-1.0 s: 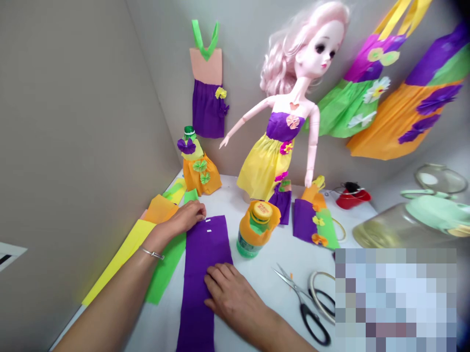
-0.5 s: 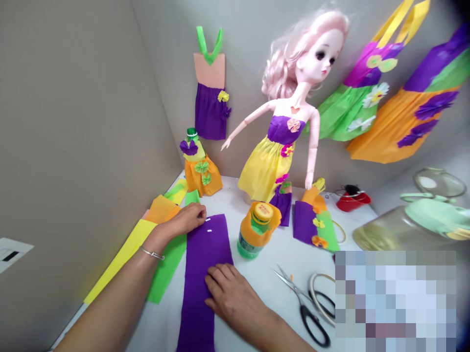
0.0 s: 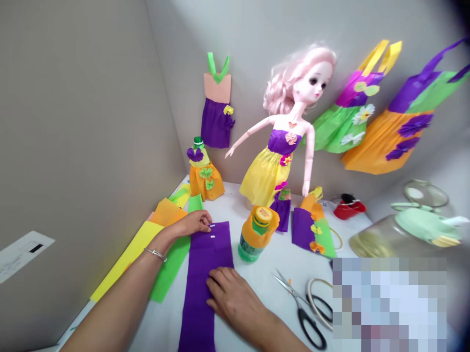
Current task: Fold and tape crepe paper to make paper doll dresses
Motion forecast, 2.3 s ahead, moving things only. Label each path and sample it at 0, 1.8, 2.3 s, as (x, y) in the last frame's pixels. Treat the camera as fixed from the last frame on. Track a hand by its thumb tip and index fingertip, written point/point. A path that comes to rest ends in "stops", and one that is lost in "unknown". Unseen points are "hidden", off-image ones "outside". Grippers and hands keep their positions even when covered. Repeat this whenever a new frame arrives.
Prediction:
purple crepe paper strip: (205, 279) (218, 301) (217, 301)
left hand: (213, 232)/(210, 224) (227, 292)/(229, 290) (229, 288)/(231, 287)

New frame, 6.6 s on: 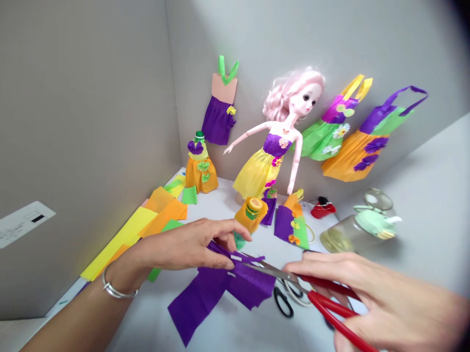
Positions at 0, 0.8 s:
right hand: (339, 339)/(295, 270) (311, 336)/(279, 268)

